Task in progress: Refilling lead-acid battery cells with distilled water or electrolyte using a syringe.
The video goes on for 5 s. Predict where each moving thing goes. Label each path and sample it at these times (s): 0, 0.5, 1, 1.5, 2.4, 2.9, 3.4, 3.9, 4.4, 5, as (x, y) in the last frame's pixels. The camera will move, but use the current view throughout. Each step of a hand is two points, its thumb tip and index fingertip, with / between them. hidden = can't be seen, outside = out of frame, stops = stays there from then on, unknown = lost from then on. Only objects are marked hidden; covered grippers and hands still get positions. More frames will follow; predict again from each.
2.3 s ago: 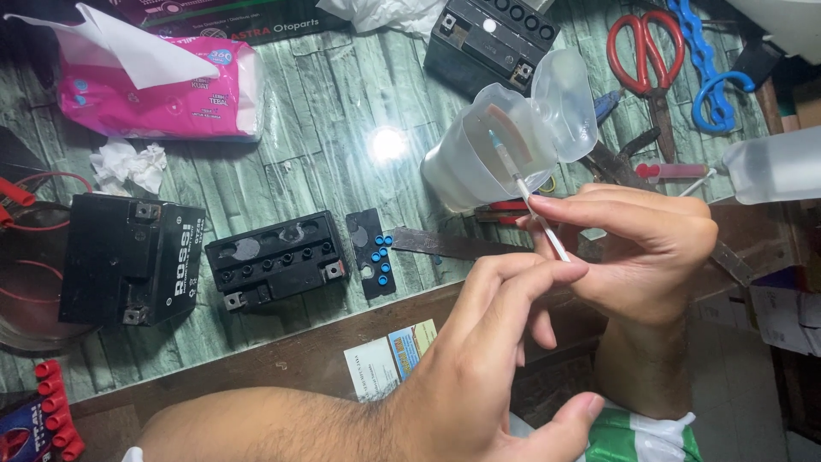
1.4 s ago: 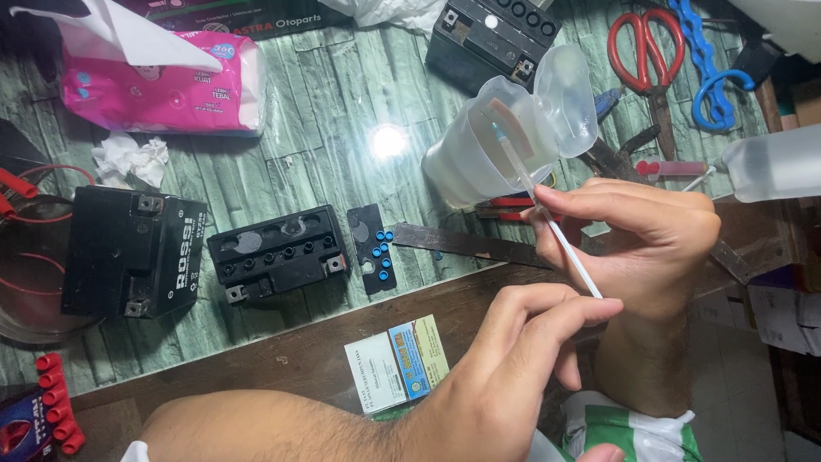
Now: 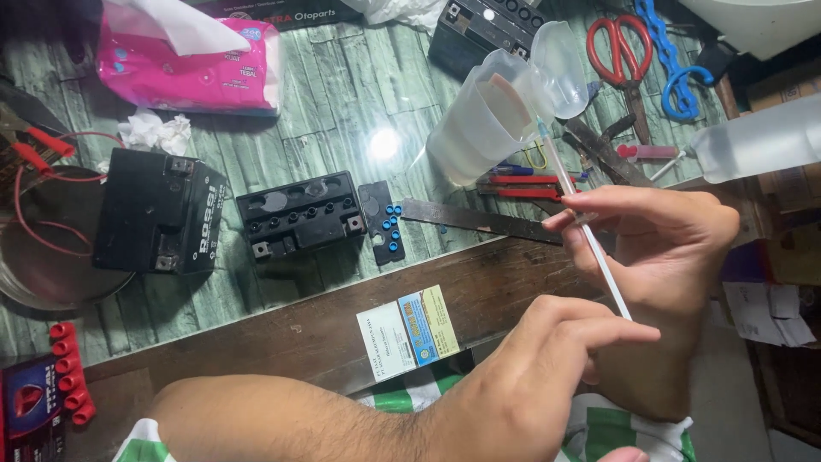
thin syringe with white plunger and blue needle hub: (576, 212) (414, 349) (266, 413) (289, 343) (310, 262) (299, 255) (307, 255) (264, 232) (227, 223) (287, 229)
left hand: (639, 451)/(645, 332) outside outside (322, 423)/(292, 375) (377, 342)/(280, 264) (380, 336)/(277, 258) (376, 338)/(269, 254) (357, 328)/(259, 247) (363, 315)/(334, 265) (366, 322)/(362, 326)
right hand: (563, 219)/(568, 202) (460, 396)/(424, 310) outside/(297, 354) outside/(309, 306) (304, 311)/(323, 264) (231, 236)/(301, 264) (301, 230)/(302, 267) (260, 185)/(293, 229) (198, 155)/(264, 225) (299, 189)/(291, 235)

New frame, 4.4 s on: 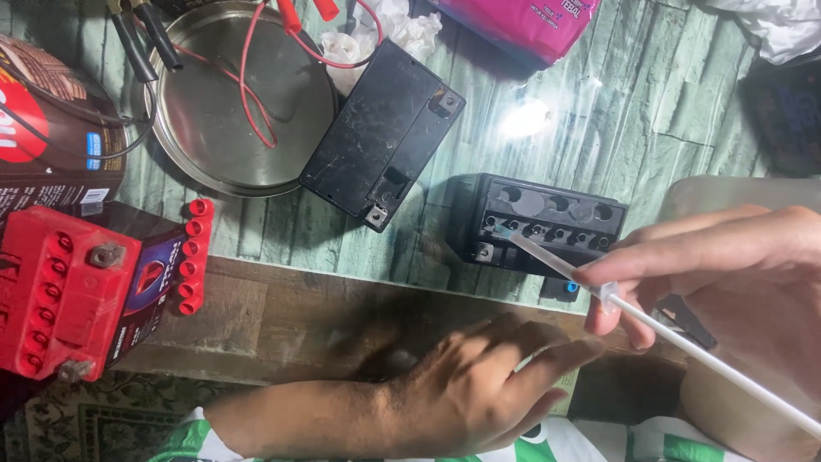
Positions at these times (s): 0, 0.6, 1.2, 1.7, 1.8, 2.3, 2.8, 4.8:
thin syringe with white plunger and blue needle hub: (603, 291) (610, 298) (607, 296) (611, 292) (610, 293) (594, 294) (596, 294) outside
left hand: (564, 388)/(595, 340) (509, 356)/(510, 362) (502, 355)/(507, 360) (546, 329)/(538, 334) (551, 319)/(544, 305) (543, 328)/(525, 284) (522, 286)/(476, 165) (506, 272)/(497, 164)
right hand: (808, 269)/(586, 279) (704, 282)/(589, 294) (632, 292)/(604, 329) (794, 399)/(596, 295) (782, 397)/(596, 295) (720, 380)/(585, 310) (698, 368)/(593, 298) outside

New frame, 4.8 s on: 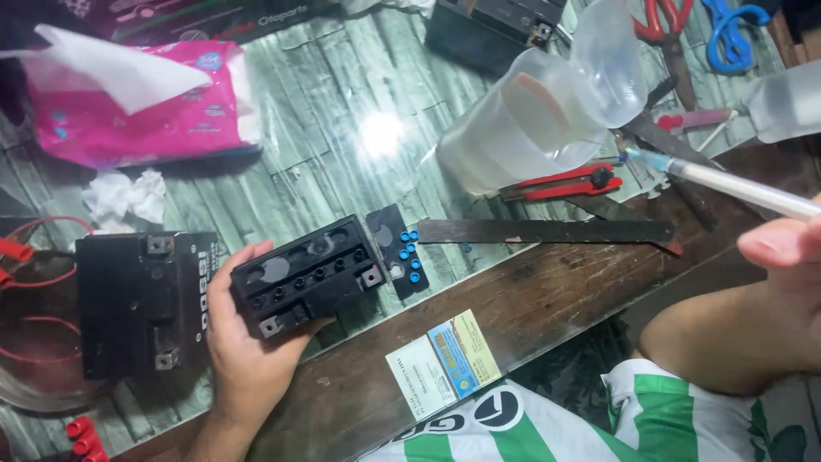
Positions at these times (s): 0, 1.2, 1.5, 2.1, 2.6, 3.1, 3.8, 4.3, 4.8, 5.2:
thin syringe with white plunger and blue needle hub: (731, 185) (623, 108) (626, 104) (621, 146) (624, 173) (628, 163) (667, 125) (689, 121) (694, 118) (708, 112)
left hand: (328, 317)/(249, 250) (339, 309)/(259, 242) (339, 311)/(261, 241) (341, 307)/(261, 243) (344, 309)/(266, 244) (342, 311)/(265, 244) (341, 308)/(264, 243) (340, 307)/(262, 242) (340, 307)/(262, 241) (346, 303)/(262, 242)
right hand: (796, 291)/(799, 263) (651, 128)/(683, 110) (677, 109)/(700, 93) (643, 173)/(650, 167) (653, 214)/(651, 218) (680, 194)/(614, 192) (708, 162)/(696, 153) (718, 173)/(728, 155) (718, 188)/(728, 162) (733, 180)/(744, 162)

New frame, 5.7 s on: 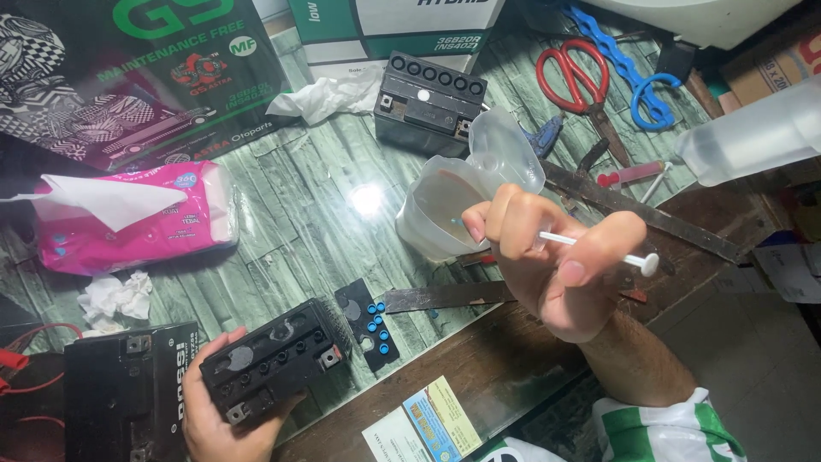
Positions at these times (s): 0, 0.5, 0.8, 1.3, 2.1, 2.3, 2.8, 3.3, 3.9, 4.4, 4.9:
thin syringe with white plunger and blue needle hub: (536, 235) (540, 227) (546, 229) (549, 224) (580, 202) (590, 189) (625, 185) (416, 286) (93, 443) (89, 450) (273, 355)
left hand: (308, 391)/(225, 338) (308, 391)/(226, 340) (308, 391)/(225, 340) (309, 391)/(225, 340) (306, 389)/(224, 340) (307, 394)/(225, 339) (301, 395)/(225, 341) (294, 395)/(216, 348) (268, 408)/(201, 355) (266, 408)/(202, 354) (285, 396)/(210, 349)
right hand: (560, 270)/(572, 276) (559, 240)/(572, 262) (567, 249)/(580, 266) (562, 251)/(577, 254) (628, 214)/(627, 209) (701, 212)/(634, 187) (792, 216)/(710, 182) unknown

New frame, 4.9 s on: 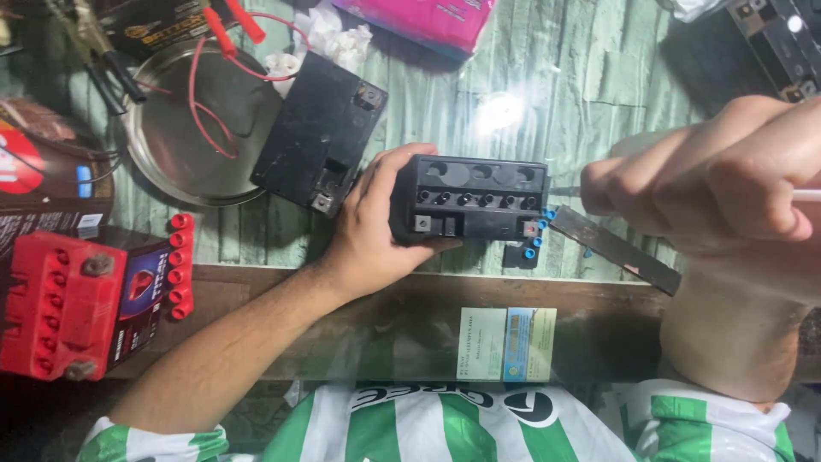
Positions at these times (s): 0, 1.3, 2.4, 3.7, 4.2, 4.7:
thin syringe with white plunger and blue needle hub: (718, 195) (630, 232) (608, 213) (625, 235) (655, 228) hidden
left hand: (456, 240)/(426, 152) (461, 248)/(426, 159) (459, 252)/(426, 161) (462, 256)/(409, 147) (460, 275)/(410, 157) (375, 366)/(365, 215)

